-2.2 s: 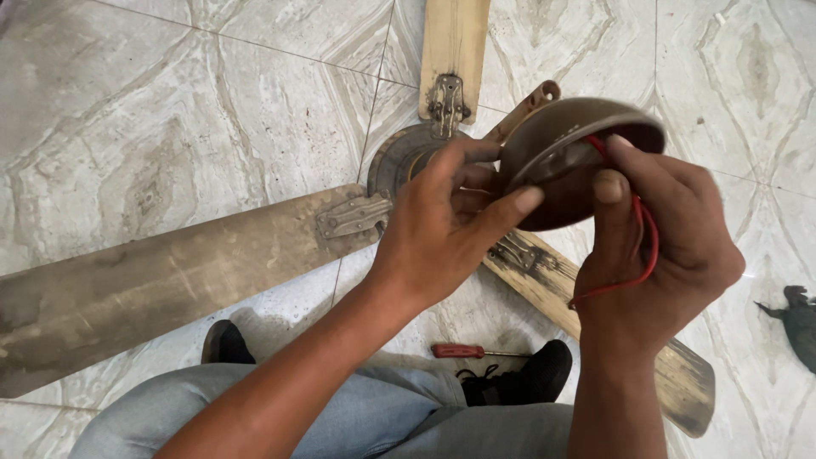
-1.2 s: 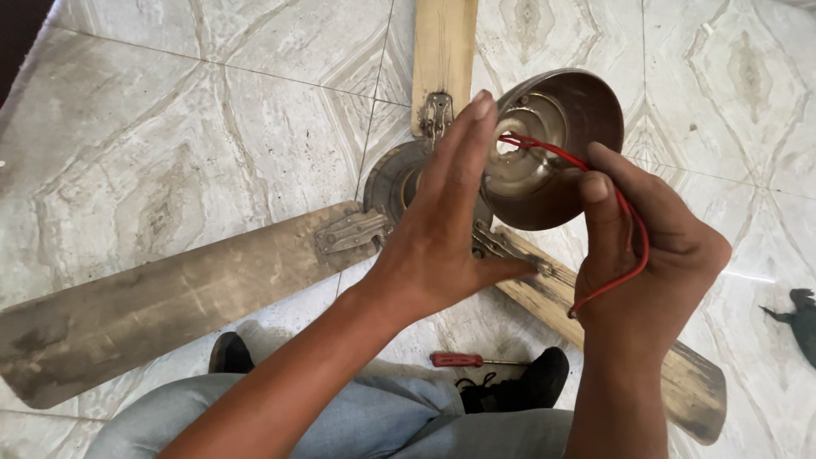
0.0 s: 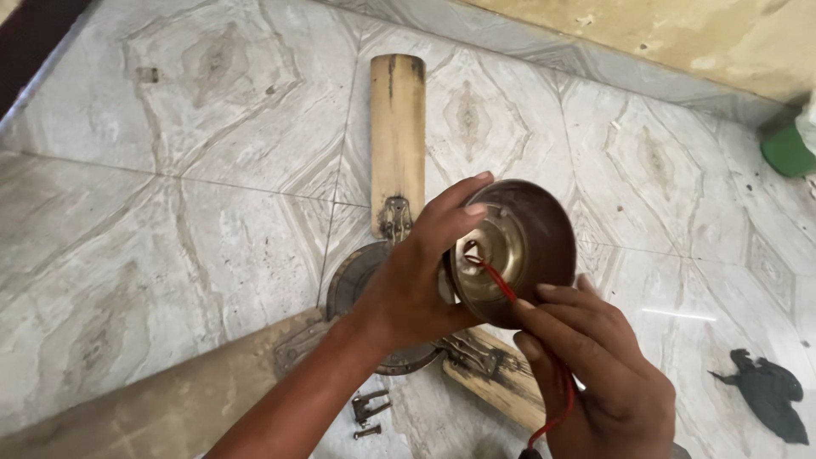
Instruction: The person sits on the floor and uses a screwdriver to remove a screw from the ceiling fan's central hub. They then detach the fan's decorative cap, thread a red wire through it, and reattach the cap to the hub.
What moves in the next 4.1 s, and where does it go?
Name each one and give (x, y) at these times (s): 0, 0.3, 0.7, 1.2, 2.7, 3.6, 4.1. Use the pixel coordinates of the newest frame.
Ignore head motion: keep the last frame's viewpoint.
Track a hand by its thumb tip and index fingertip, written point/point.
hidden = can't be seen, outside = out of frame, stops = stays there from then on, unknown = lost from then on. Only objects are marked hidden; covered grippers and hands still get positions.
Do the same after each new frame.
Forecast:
brown metal canopy cup: (513, 252) (527, 254) (529, 261) (530, 251) (498, 252) (431, 278) (429, 273)
red electrical wire: (558, 370) (560, 374) (519, 310) (516, 298) (561, 349) (582, 349) (565, 323)
left hand: (516, 312)/(484, 210) (512, 317)/(507, 202) (509, 325)/(518, 203) (500, 314)/(521, 189) (506, 333)/(478, 189) (444, 326)/(410, 233) (430, 330)/(412, 219)
right hand: (520, 337)/(523, 305) (526, 339)/(535, 307) (519, 347)/(526, 325) (516, 344)/(518, 313) (538, 335)/(534, 312) (548, 330)/(551, 302) (541, 329)/(546, 293)

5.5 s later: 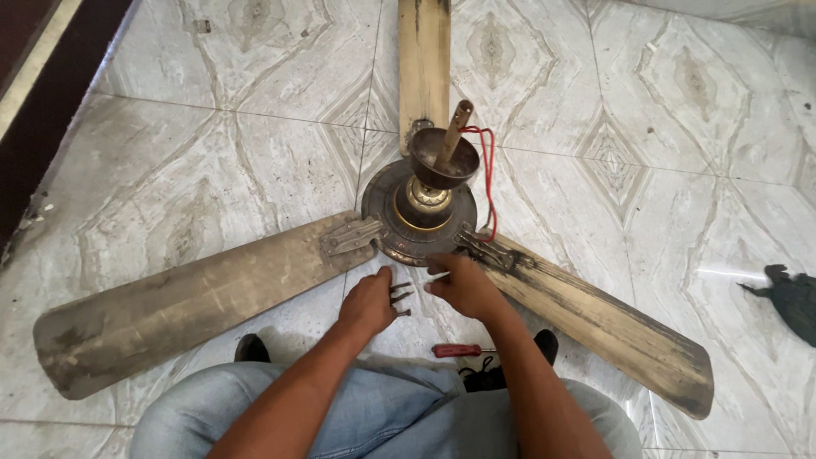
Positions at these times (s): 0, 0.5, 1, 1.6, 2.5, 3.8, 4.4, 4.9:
dark metal shackle bracket: (396, 298) (400, 254) (382, 247) (396, 298) (396, 284) (402, 285) stops
small metal bolt: (399, 316) (399, 316) (399, 316) (436, 315) (410, 271) (408, 261) stops
left hand: (390, 305)/(387, 284) (412, 253)/(409, 248) (390, 235)/(392, 235) (398, 306)/(389, 296) (404, 261)/(405, 273) (403, 246)/(401, 278) (402, 246)/(402, 281) (405, 253)/(406, 271)
right hand: (428, 287)/(427, 255) (412, 275)/(414, 273) (426, 315)/(424, 295) (452, 312)/(449, 311) (417, 275)/(417, 272) (417, 268)/(415, 262) stops

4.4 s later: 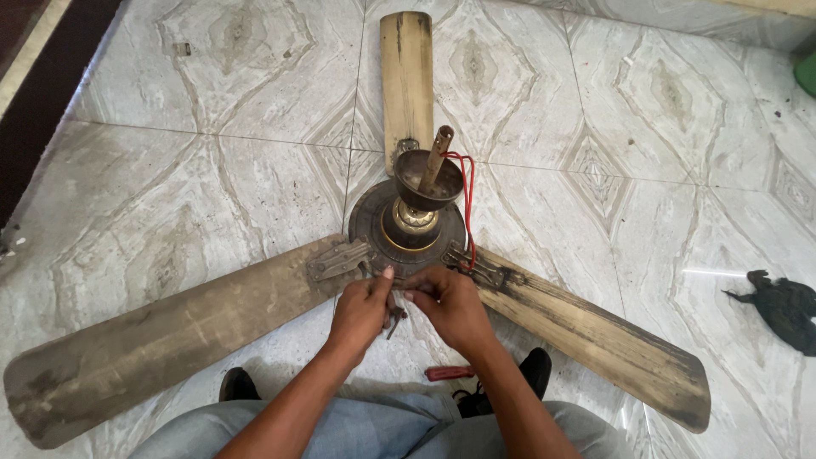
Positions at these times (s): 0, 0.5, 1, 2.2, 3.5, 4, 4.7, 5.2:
dark metal shackle bracket: (395, 315) (393, 317) (391, 317) (404, 325) (403, 262) (358, 200) (428, 110) (415, 125)
small metal bolt: (400, 288) (401, 292) (403, 294) (497, 243) hidden hidden (459, 144) (464, 144)
left hand: (391, 273)/(391, 310) (394, 280)/(395, 299) (396, 284)/(400, 293) (409, 338)/(394, 327) (416, 276)/(417, 271) (376, 212)/(382, 205) (445, 125)/(440, 115) (430, 142)/(427, 129)
right hand: (409, 298)/(412, 289) (408, 295)/(407, 287) (408, 297)/(409, 290) (494, 253)/(487, 248) (413, 303)/(415, 293) (527, 238)/(503, 245) (462, 152)/(454, 145) (472, 146)/(457, 141)

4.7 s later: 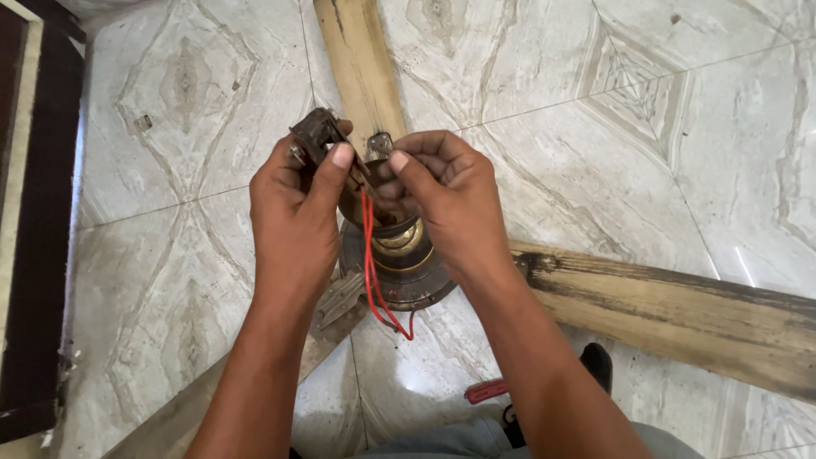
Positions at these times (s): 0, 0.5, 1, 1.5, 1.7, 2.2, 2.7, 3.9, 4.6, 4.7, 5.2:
dark metal shackle bracket: (320, 135) (315, 158) (304, 158) (314, 165) (321, 163) (316, 164) (322, 165) (320, 166) (326, 152) (333, 147) (334, 144)
small metal bolt: (376, 161) (369, 165) (370, 171) (368, 173) (361, 179) (361, 175) (369, 175) (363, 176) hidden hidden hidden
left hand: (345, 147)/(345, 130) (339, 171)/(338, 152) (337, 173)/(331, 149) (348, 176)/(341, 156) (350, 175)/(342, 155) (346, 177)/(339, 156) (355, 182)/(344, 155) (350, 177)/(341, 159) (280, 187)/(321, 179) (291, 207)/(324, 188) (318, 200)/(322, 187)
right hand: (397, 159)/(394, 149) (397, 154)/(387, 148) (399, 157)/(386, 152) (387, 165)/(380, 141) (373, 176)/(379, 154) (375, 178)/(367, 161) (382, 174)/(375, 156) (377, 188)/(363, 169) (347, 200)/(360, 162) (348, 195)/(364, 159) (351, 190)/(367, 156)

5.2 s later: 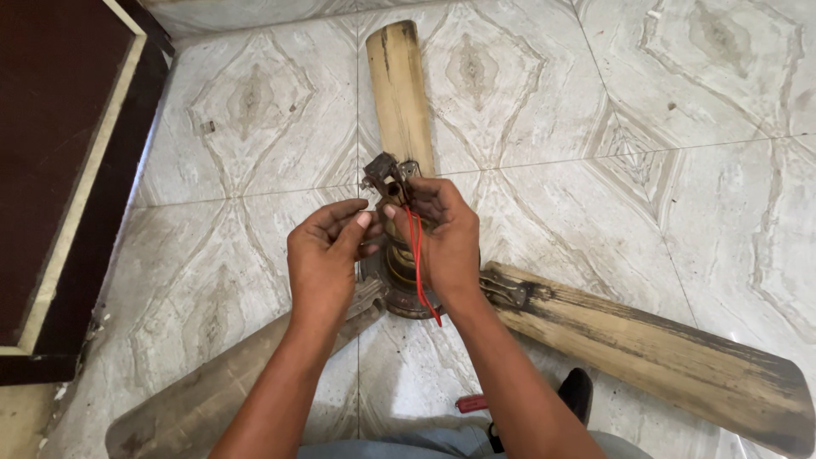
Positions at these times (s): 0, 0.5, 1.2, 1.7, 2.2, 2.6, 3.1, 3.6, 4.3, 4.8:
left hand: (361, 215)/(365, 206) (377, 207)/(375, 201) (378, 201)/(379, 202) (372, 206)/(377, 191) (373, 208)/(374, 198) (375, 206)/(375, 196) (369, 204)/(374, 204) (375, 206)/(374, 194) (366, 211)/(364, 198) (367, 212)/(353, 190)

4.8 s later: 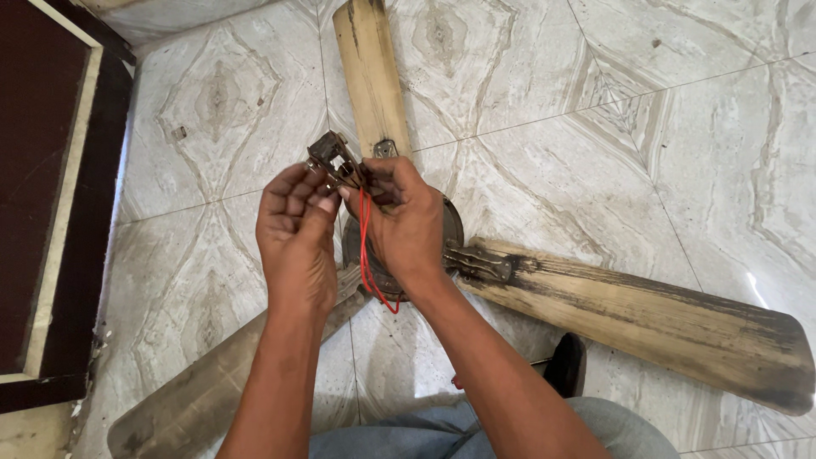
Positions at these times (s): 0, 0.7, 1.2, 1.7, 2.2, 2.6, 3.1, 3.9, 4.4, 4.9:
dark metal shackle bracket: (331, 153) (327, 155) (325, 154) (328, 156) (321, 156) (321, 156) (323, 163) (318, 164) (320, 163) (331, 163)
left hand: (321, 197)/(304, 175) (308, 187)/(328, 190) (310, 187)/(325, 189) (313, 188)/(330, 192) (310, 183)/(331, 193) (310, 183)/(320, 185) (327, 190)/(328, 188) (316, 193)/(327, 195) (325, 192)/(330, 190) (330, 196)/(336, 188)

